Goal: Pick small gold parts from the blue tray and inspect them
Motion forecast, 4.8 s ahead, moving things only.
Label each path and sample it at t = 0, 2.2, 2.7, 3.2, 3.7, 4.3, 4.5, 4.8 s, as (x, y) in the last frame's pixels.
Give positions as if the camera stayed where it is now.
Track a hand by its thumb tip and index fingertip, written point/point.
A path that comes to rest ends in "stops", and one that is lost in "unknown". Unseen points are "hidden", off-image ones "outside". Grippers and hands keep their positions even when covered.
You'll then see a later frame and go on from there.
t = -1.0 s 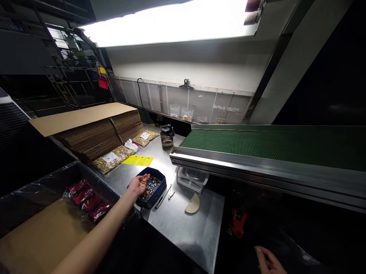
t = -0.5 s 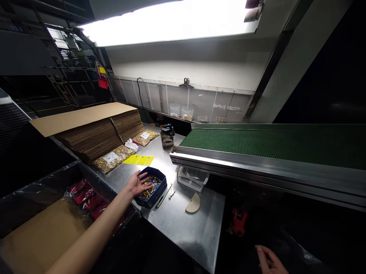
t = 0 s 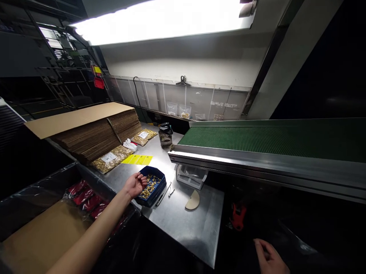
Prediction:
left hand: (143, 170)/(143, 174) (178, 231)/(176, 217) (159, 186)/(161, 182) (158, 177)/(158, 175) (158, 179)/(155, 178) (162, 170)/(159, 171) unknown
right hand: (255, 241)/(255, 242) (236, 213)/(236, 207) (244, 214)/(239, 209) (253, 219)/(248, 210) (259, 247)/(258, 245) (260, 240)/(259, 241) (240, 226)/(237, 222) (220, 213)/(212, 207)

